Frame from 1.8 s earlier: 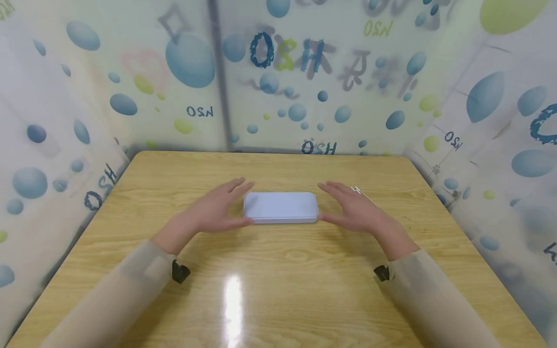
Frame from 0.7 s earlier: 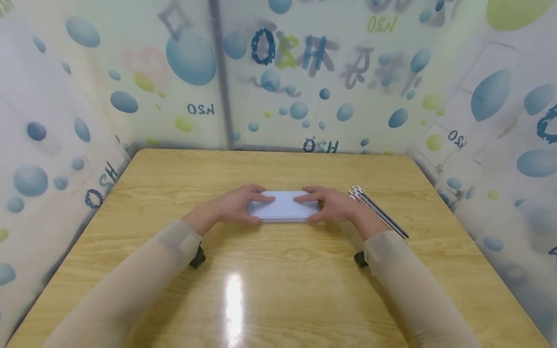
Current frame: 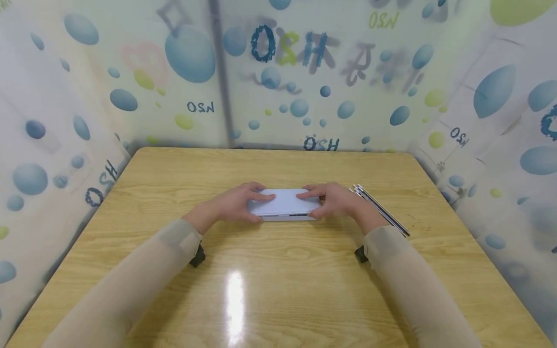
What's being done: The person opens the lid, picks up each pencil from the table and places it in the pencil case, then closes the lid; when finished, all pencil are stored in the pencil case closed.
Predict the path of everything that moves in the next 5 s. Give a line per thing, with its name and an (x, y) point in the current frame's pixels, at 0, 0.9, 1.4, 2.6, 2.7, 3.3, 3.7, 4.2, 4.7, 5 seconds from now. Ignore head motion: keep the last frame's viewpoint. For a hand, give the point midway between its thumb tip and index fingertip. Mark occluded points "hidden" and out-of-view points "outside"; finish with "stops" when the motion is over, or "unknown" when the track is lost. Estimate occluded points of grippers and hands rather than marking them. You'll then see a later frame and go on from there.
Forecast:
pale blue pencil case: (284, 205) (282, 204) (282, 205) (282, 202) (282, 202) (281, 195) stops
left hand: (264, 209) (253, 210) (250, 203) (250, 181) (250, 180) (246, 166) (248, 166) (245, 171) stops

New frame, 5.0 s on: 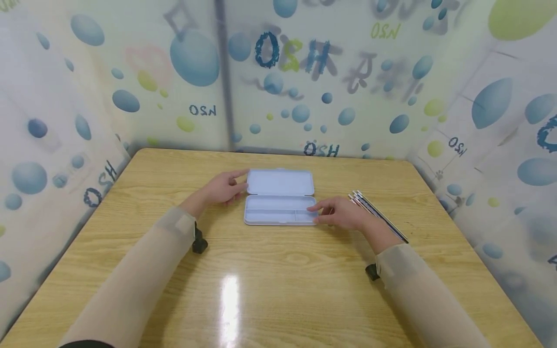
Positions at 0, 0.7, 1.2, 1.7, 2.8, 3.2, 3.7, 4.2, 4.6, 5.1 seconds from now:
left hand: (244, 178) (248, 206) stops
right hand: (306, 216) (306, 217) (307, 217) (312, 214) (376, 208) (375, 209) (376, 209) (378, 207) stops

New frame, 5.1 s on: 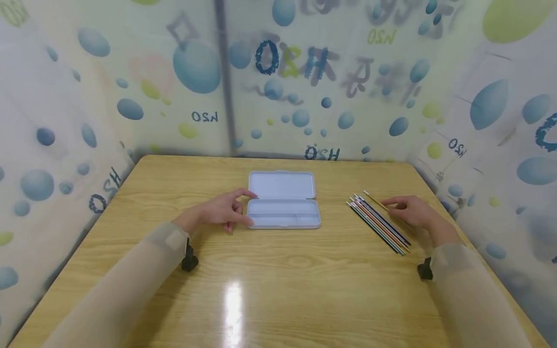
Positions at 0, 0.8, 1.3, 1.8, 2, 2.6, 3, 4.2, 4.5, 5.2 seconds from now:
yellow pencil: (389, 211) (384, 199) (360, 198) (337, 198) (330, 198) (309, 199) (292, 202) (282, 211) stops
right hand: (380, 207) (375, 198) (352, 198) (330, 198) (321, 198) (301, 200) (291, 203) (281, 209) (282, 209) (304, 205)

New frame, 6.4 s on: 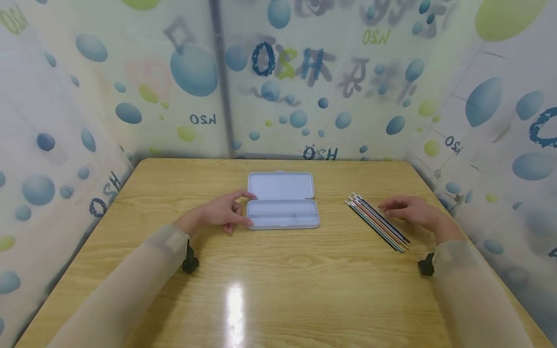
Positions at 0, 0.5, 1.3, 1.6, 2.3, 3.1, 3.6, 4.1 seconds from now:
black pencil: (385, 218) (385, 218) (387, 215) (387, 215) (389, 212) (370, 191) (346, 193) (324, 198)
right hand: (376, 210) (375, 211) (377, 209) (376, 210) (378, 206) (363, 191) (341, 195) (319, 199)

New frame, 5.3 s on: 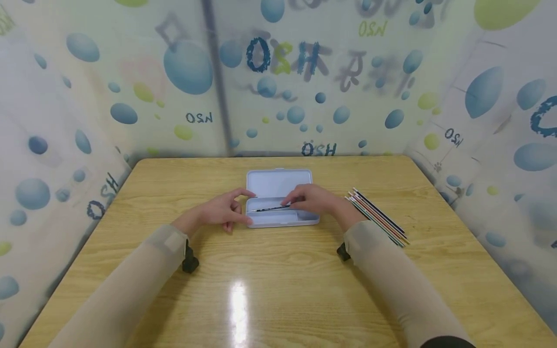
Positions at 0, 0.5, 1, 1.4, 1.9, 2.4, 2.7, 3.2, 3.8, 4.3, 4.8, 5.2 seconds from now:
right hand: (282, 207) (280, 207) (283, 205) (306, 199) (346, 195) (373, 198) (379, 201) (374, 205) (373, 205) (374, 203) stops

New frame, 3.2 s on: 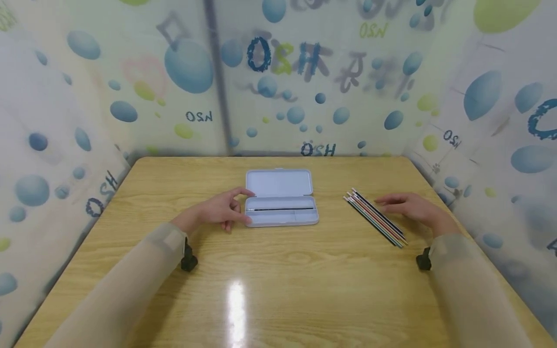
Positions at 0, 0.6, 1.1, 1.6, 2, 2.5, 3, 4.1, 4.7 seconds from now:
dark blue pencil: (379, 214) (379, 214) (381, 208) (382, 206) (382, 204) (381, 193) (361, 192) (311, 196) (291, 203)
right hand: (373, 205) (372, 205) (373, 203) (374, 204) (376, 202) (374, 194) (356, 193) (305, 198) (287, 203)

